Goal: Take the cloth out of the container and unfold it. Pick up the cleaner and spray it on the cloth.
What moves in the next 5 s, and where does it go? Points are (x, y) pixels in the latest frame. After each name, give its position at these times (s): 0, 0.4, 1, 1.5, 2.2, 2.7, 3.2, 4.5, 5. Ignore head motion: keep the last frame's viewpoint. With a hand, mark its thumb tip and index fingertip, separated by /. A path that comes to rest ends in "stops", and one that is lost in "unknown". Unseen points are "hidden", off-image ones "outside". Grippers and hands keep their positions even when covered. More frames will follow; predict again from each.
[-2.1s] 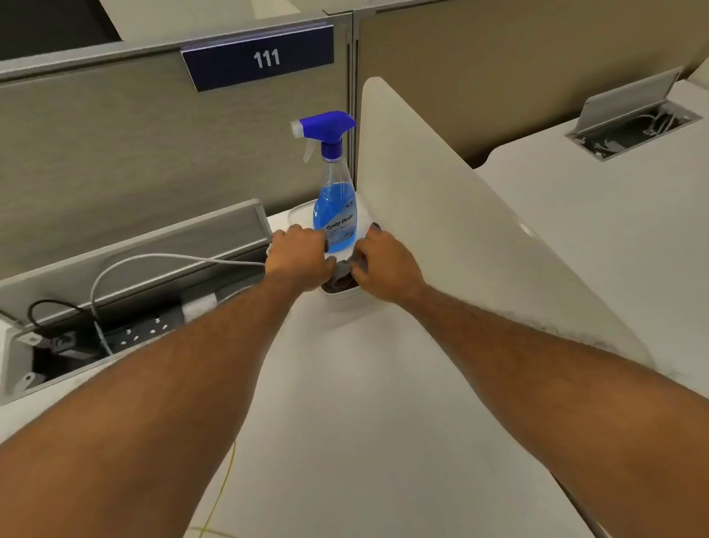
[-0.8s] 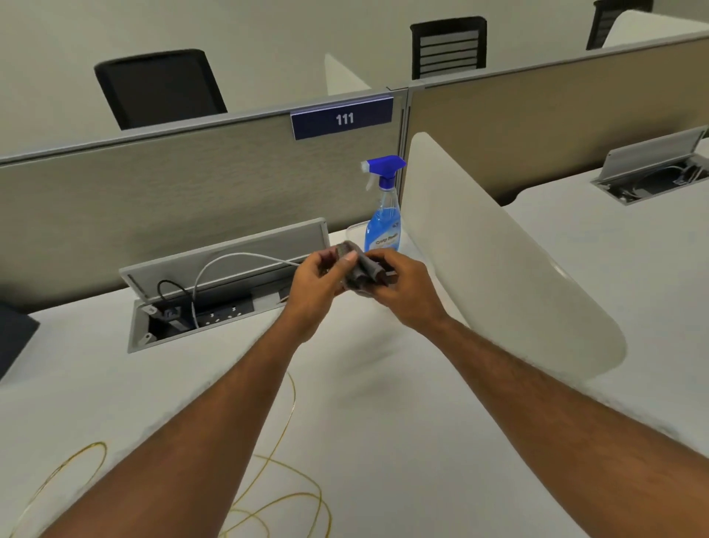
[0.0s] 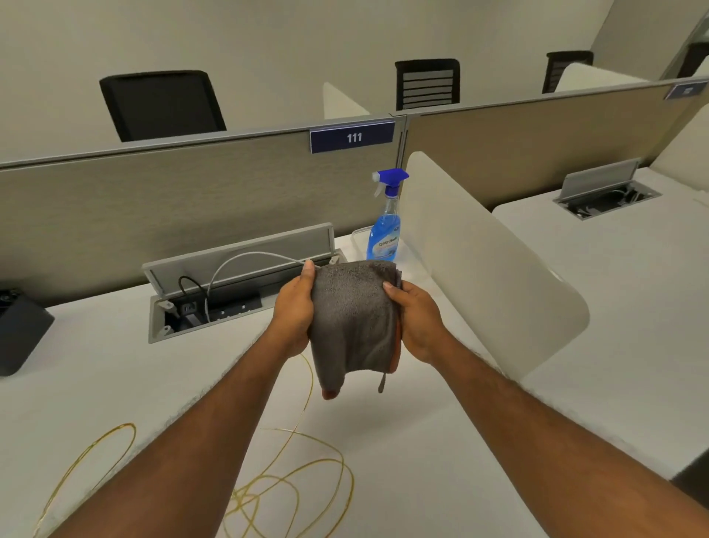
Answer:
gray and orange cloth: (353, 316) (353, 322) (362, 332) (354, 323) (344, 330) (334, 317) (333, 281) (313, 312) (311, 312)
blue spray cleaner bottle: (385, 225) (385, 225) (385, 225) (385, 225) (385, 225) (385, 225) (385, 225) (399, 211) (415, 314)
left hand: (310, 259)/(330, 272) (323, 292)/(324, 300) (337, 298)/(346, 298) (329, 310)/(325, 312) (267, 314)/(302, 308) (278, 294)/(312, 293) (297, 276)/(328, 271) (286, 299)/(300, 288) (279, 295)/(295, 287)
right hand: (388, 283)/(377, 280) (372, 282)/(366, 285) (363, 280)/(351, 289) (378, 264)/(370, 271) (386, 262)/(383, 269) (357, 270)/(357, 271) (317, 297)/(310, 283) (389, 191)/(401, 183) (388, 280)/(385, 262)

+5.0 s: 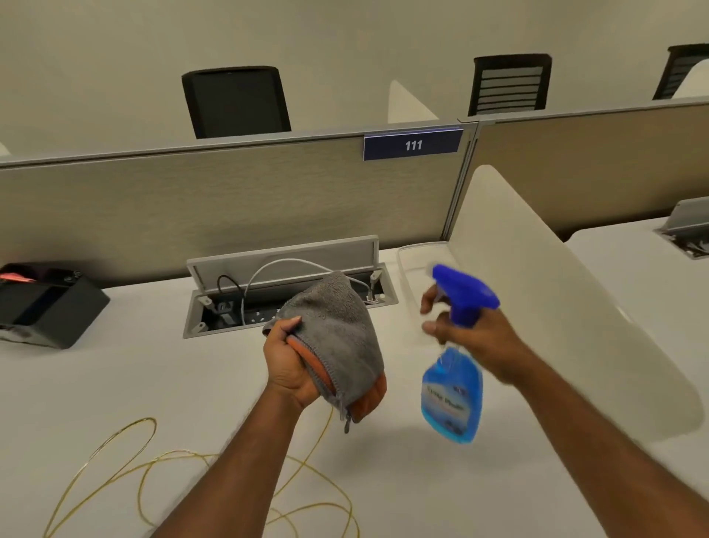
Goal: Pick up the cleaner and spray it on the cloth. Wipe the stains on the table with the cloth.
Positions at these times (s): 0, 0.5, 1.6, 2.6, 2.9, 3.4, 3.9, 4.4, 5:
gray and orange cloth: (336, 342) (334, 354) (334, 350) (341, 366) (331, 386) (256, 446) (173, 536) outside (161, 527)
blue spray cleaner bottle: (454, 368) (452, 446) (471, 448) (472, 342) (479, 348) stops
left hand: (303, 319)/(323, 309) (278, 320)/(319, 313) (279, 317)/(321, 311) (295, 329)/(326, 324) (289, 345)/(322, 344) (218, 409)/(278, 398) (92, 485)/(114, 495) outside (82, 503)/(91, 485)
right hand: (425, 328)/(426, 303) (391, 406)/(400, 391) (416, 424)/(425, 396) (465, 307)/(480, 298) (468, 353)/(494, 353) (223, 450)/(254, 415) (250, 465)/(240, 474) (260, 440)/(263, 455) (209, 454)/(221, 438)

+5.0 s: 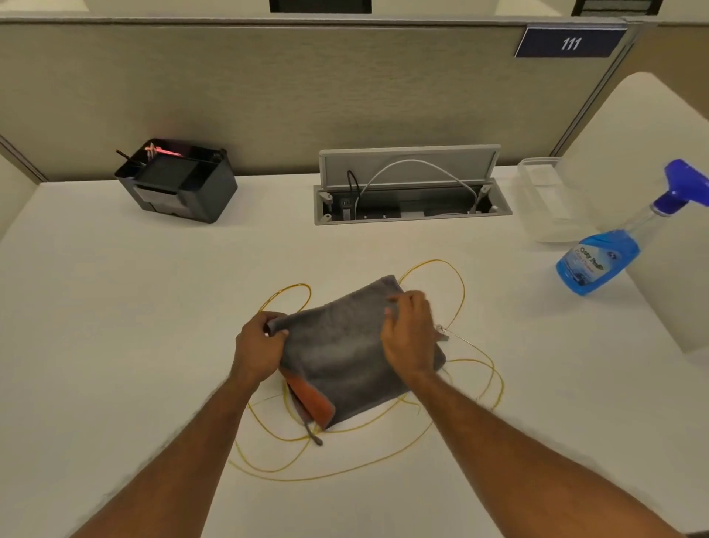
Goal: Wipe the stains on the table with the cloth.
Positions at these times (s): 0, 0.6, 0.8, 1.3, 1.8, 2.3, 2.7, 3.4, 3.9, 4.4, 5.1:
gray and orange cloth: (350, 355) (346, 353) (357, 353) (331, 350) (328, 358) (332, 368) (339, 374) (336, 333) (339, 332) (336, 330) (308, 323)
left hand: (282, 331)/(286, 320) (275, 352)/(270, 342) (298, 357)/(292, 349) (273, 346)/(267, 334) (255, 375)/(243, 347) (208, 347)/(203, 322) stops
right hand: (387, 305)/(393, 296) (322, 326)/(331, 297) (329, 316)/(344, 288) (292, 322)/(310, 286) (288, 333)/(305, 293) (307, 322)/(322, 295) (306, 339)/(319, 303) (296, 301)/(322, 268) (298, 300)/(321, 266) (294, 300)/(317, 263) (259, 308)/(275, 270)

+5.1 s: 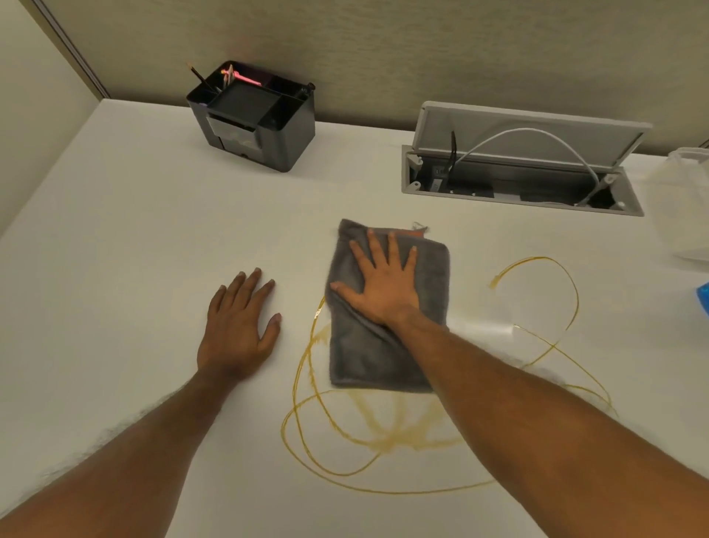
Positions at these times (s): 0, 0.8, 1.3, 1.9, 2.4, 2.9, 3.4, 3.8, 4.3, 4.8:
gray and orange cloth: (388, 308) (403, 351) (395, 368) (398, 355) (394, 358) (389, 365) (392, 373) (324, 378) (359, 358) (360, 375)
left hand: (276, 313)/(269, 281) (272, 320)/(266, 282) (271, 330)/(258, 296) (268, 332)/(254, 292) (270, 355)/(253, 309) (271, 359)/(252, 313) (257, 359)/(251, 314) (261, 359)/(235, 308) (265, 359)/(245, 312) (260, 359)/(242, 316)
right hand: (337, 282)/(356, 240) (374, 305)/(372, 274) (364, 320)/(357, 291) (363, 307)/(365, 274) (347, 318)/(362, 275) (355, 314)/(357, 282) (353, 330)/(345, 299) (271, 374)/(259, 341) (313, 329)/(311, 294) (311, 347)/(309, 307)

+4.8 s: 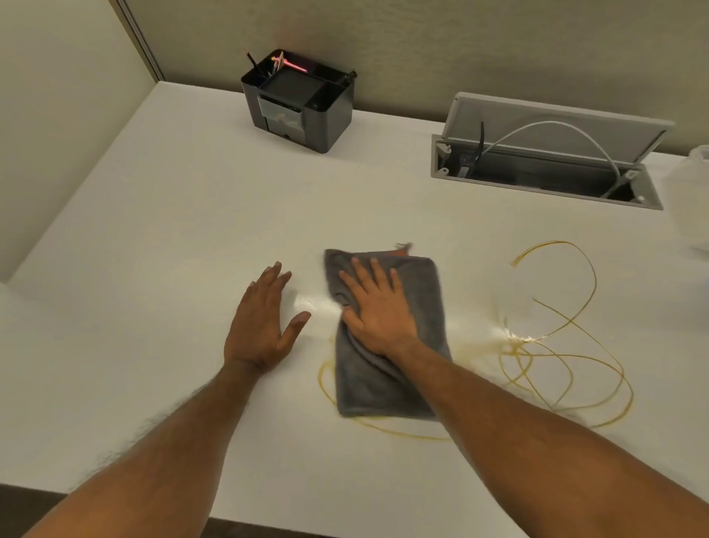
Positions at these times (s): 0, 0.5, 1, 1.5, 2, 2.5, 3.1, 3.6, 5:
gray and orange cloth: (389, 335) (415, 363) (422, 385) (445, 430) (430, 431) (425, 445) (447, 436) (468, 462) (449, 428)
left hand: (304, 308)/(285, 274) (303, 328)/(293, 299) (294, 338)/(285, 310) (288, 334)/(276, 304) (295, 337)/(282, 310) (293, 339)/(281, 310) (298, 346)/(285, 315) (317, 385)/(297, 343) (343, 428)/(312, 380)
right hand: (345, 306)/(344, 272) (371, 333)/(365, 294) (374, 358)/(369, 315) (394, 403)/(382, 361) (382, 403)/(368, 367) (377, 430)/(354, 395) (400, 408)/(386, 372) (420, 437)/(402, 398) (401, 397)/(392, 360)

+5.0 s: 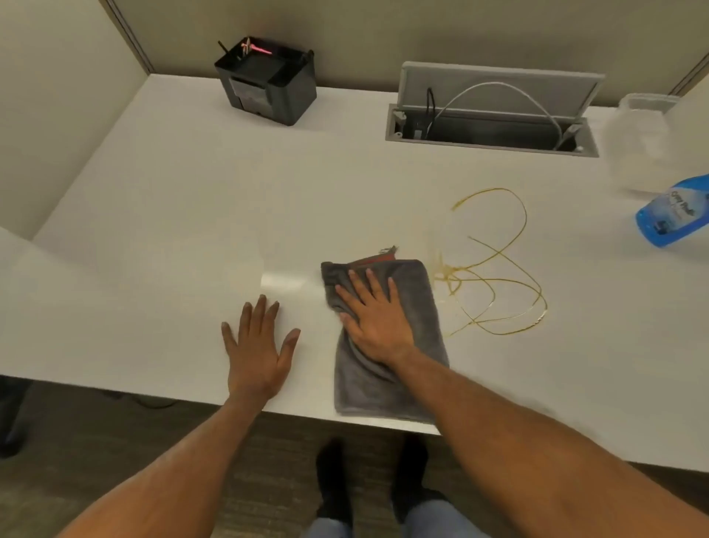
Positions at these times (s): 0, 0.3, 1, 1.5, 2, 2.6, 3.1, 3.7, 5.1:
gray and orange cloth: (385, 337) (429, 367) (440, 305) (474, 318) (496, 323) (503, 304) (522, 302) (518, 285) (472, 291)
left hand: (292, 331)/(272, 303) (324, 307)/(306, 279) (332, 306)/(316, 286) (331, 307)/(316, 287) (340, 309)/(316, 284) (402, 270)/(382, 248) (400, 268)/(384, 248) stops
right hand: (344, 312)/(339, 286) (394, 342)/(385, 312) (410, 268)/(415, 244) (443, 282)/(444, 256) (464, 285)/(460, 259) (468, 270)/(469, 245) (486, 269)/(482, 244) (482, 253)/(486, 229) (426, 274)/(437, 239)

